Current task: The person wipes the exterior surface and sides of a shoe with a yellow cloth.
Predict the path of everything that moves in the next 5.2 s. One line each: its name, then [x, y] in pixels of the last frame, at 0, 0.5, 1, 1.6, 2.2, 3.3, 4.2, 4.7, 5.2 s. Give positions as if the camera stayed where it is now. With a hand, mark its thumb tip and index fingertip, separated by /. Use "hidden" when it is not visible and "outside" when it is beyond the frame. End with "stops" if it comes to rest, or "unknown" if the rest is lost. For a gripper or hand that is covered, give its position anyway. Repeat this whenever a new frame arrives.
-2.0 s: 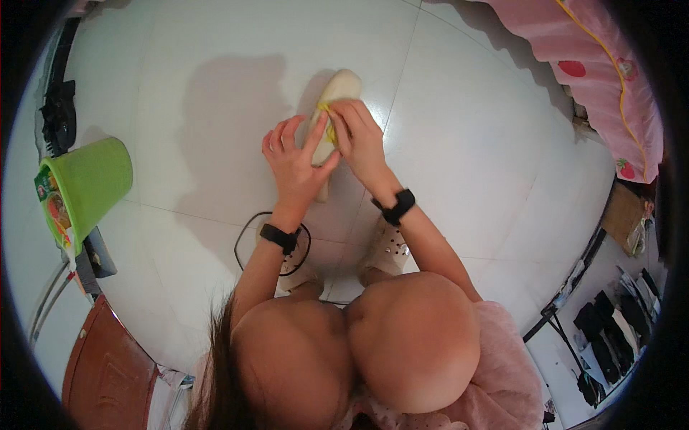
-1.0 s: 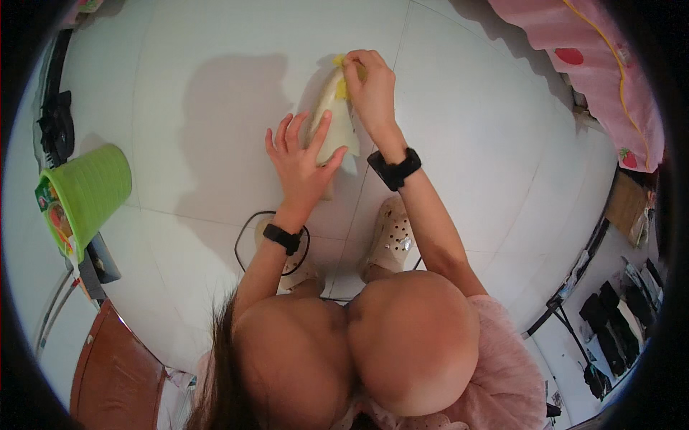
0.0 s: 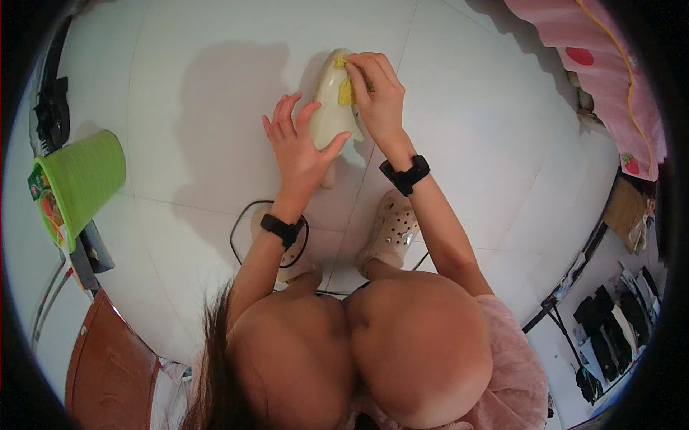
cream clog shoe: [333, 116] [328, 112] [330, 117] [337, 113] [332, 113] [334, 102] [334, 102] [322, 101] [312, 101]
yellow cloth: [344, 84] [323, 116] [338, 102] [353, 75] [345, 75] [350, 131] [378, 104] [316, 111] [298, 81]
left hand: [346, 131]/[316, 101] [340, 130]/[309, 100] [338, 129]/[311, 98] [346, 129]/[314, 99] [346, 129]/[313, 98] [338, 120]/[324, 109] [370, 147]/[383, 116] [328, 144]/[305, 116] [321, 145]/[299, 113]
right hand: [351, 65]/[351, 58] [326, 108]/[325, 96] [338, 86]/[337, 73] [355, 56]/[357, 48] [353, 53]/[355, 46] [386, 99]/[344, 108] [387, 101]/[407, 77] [323, 129]/[323, 96] [306, 117]/[302, 80]

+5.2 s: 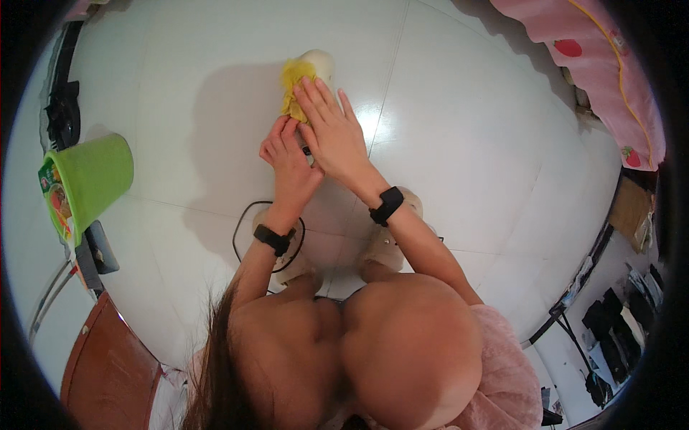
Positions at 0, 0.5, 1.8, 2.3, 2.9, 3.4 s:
cream clog shoe: [309, 105] [302, 111] [295, 109] [292, 119] [298, 108] [304, 106]
yellow cloth: [295, 86] [302, 55] [321, 72] [298, 90] [310, 92] [302, 67]
left hand: [319, 149]/[297, 117] [291, 148]/[283, 114] [308, 131]/[302, 120] [305, 123]/[296, 104] [282, 95]/[290, 88] [261, 88]/[288, 73]
right hand: [303, 121]/[299, 85] [312, 60]/[309, 40] [335, 83]/[321, 61] [321, 108]/[304, 82] [333, 116]/[321, 85] [325, 97]/[311, 60]

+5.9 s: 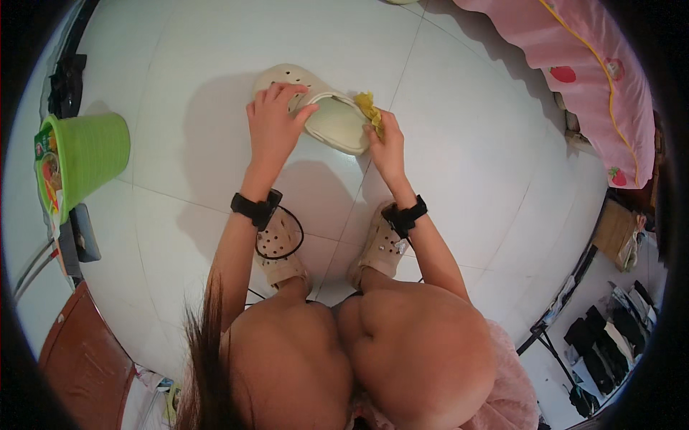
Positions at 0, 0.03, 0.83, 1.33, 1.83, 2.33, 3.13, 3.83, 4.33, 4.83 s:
cream clog shoe: [315, 106] [315, 107] [336, 114] [333, 142] [330, 133] [346, 141] [337, 149] [346, 155] [328, 115] [323, 96]
yellow cloth: [368, 110] [368, 109] [416, 81] [341, 107] [334, 147] [351, 125] [339, 127] [342, 169] [349, 177] [340, 113]
left hand: [311, 104]/[307, 87] [312, 105]/[308, 89] [332, 102]/[331, 90] [328, 119]/[319, 116] [322, 108]/[316, 122] [336, 106]/[330, 120] [325, 113]/[325, 127] [343, 124]/[332, 139] [325, 83]/[311, 108] [312, 72]/[308, 98]
right hand: [369, 124]/[372, 105] [370, 123]/[373, 105] [424, 92]/[433, 59] [340, 127]/[341, 110] [341, 148]/[338, 138] [352, 141]/[350, 133] [346, 139]/[343, 129] [349, 176]/[346, 167] [357, 193]/[348, 182] [342, 131]/[342, 120]

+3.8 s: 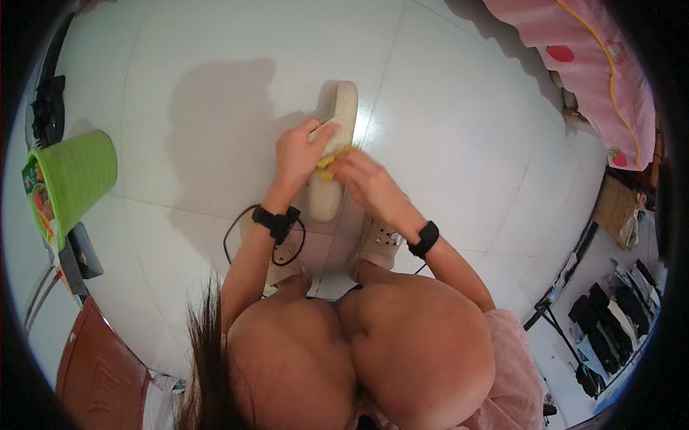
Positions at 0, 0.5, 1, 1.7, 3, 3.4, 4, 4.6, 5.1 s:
cream clog shoe: [333, 148] [309, 110] [303, 90] [305, 93] [322, 146] [326, 149] [328, 147] [331, 145] [334, 143]
yellow cloth: [329, 164] [338, 172] [322, 107] [325, 114] [340, 124] [321, 133] [331, 110] [332, 111] [332, 84]
left hand: [327, 117]/[317, 133] [303, 77]/[292, 104] [289, 66]/[288, 93] [296, 73]/[291, 102] [321, 111]/[313, 102] [346, 164]/[315, 115] [341, 159]/[314, 118] [343, 156]/[317, 118] [348, 156]/[318, 121]
right hand: [338, 171]/[333, 162] [347, 188]/[337, 177] [326, 125]/[325, 114] [326, 119]/[328, 113] [341, 136]/[339, 126] [338, 134]/[333, 123] [337, 128]/[334, 119] [340, 119]/[337, 112] [336, 94]/[333, 86]

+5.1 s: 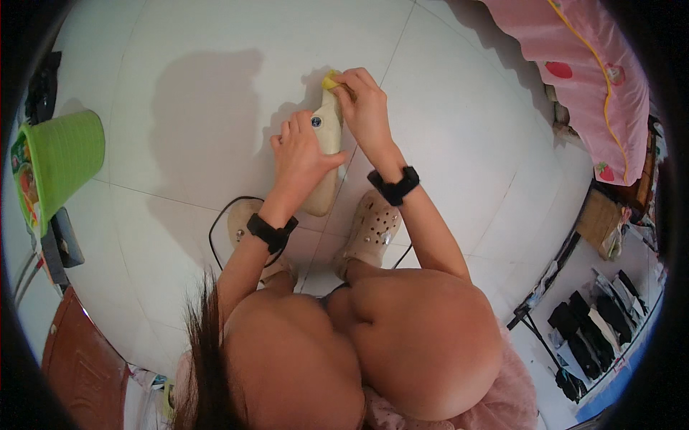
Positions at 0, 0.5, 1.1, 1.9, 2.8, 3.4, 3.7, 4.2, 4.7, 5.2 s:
yellow cloth: [332, 81] [330, 103] [337, 82] [335, 103] [330, 123] [330, 132] [328, 125] [335, 102] [359, 83] [344, 79]
right hand: [335, 91]/[333, 83] [338, 102]/[337, 97] [341, 89]/[342, 84] [337, 109]/[340, 105] [339, 132]/[337, 123] [338, 136]/[335, 126] [336, 129]/[334, 119] [343, 102]/[344, 95] [361, 88]/[362, 82] [350, 82]/[347, 75]

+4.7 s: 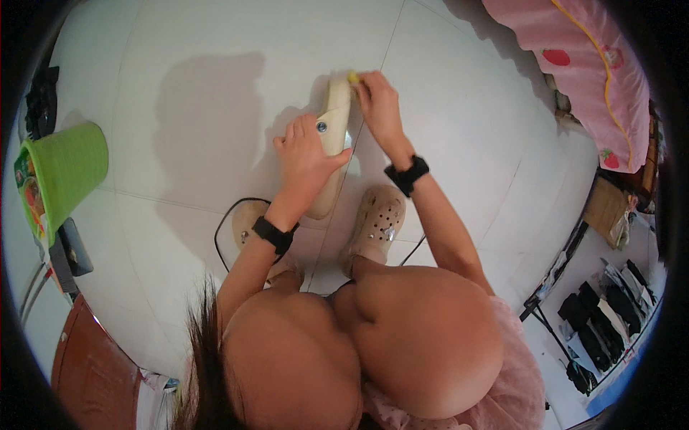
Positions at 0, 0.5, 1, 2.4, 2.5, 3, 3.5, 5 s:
cream clog shoe: [333, 141] [328, 141] [325, 143] [336, 149] [339, 147] [338, 142] [325, 123] [297, 112]
yellow cloth: [353, 80] [338, 77] [328, 102] [345, 134] [350, 130] [342, 129] [351, 153] [378, 99]
left hand: [346, 148]/[319, 118] [342, 152]/[313, 122] [340, 151]/[315, 121] [324, 137]/[322, 135] [324, 142]/[321, 134] [327, 130]/[328, 122] [315, 129]/[313, 121] [282, 103]/[265, 90]
right hand: [355, 84]/[356, 78] [344, 79]/[341, 73] [338, 110]/[332, 96] [352, 140]/[350, 131] [355, 136]/[353, 127] [350, 135]/[347, 125] [361, 157]/[357, 147] [393, 90]/[383, 82]

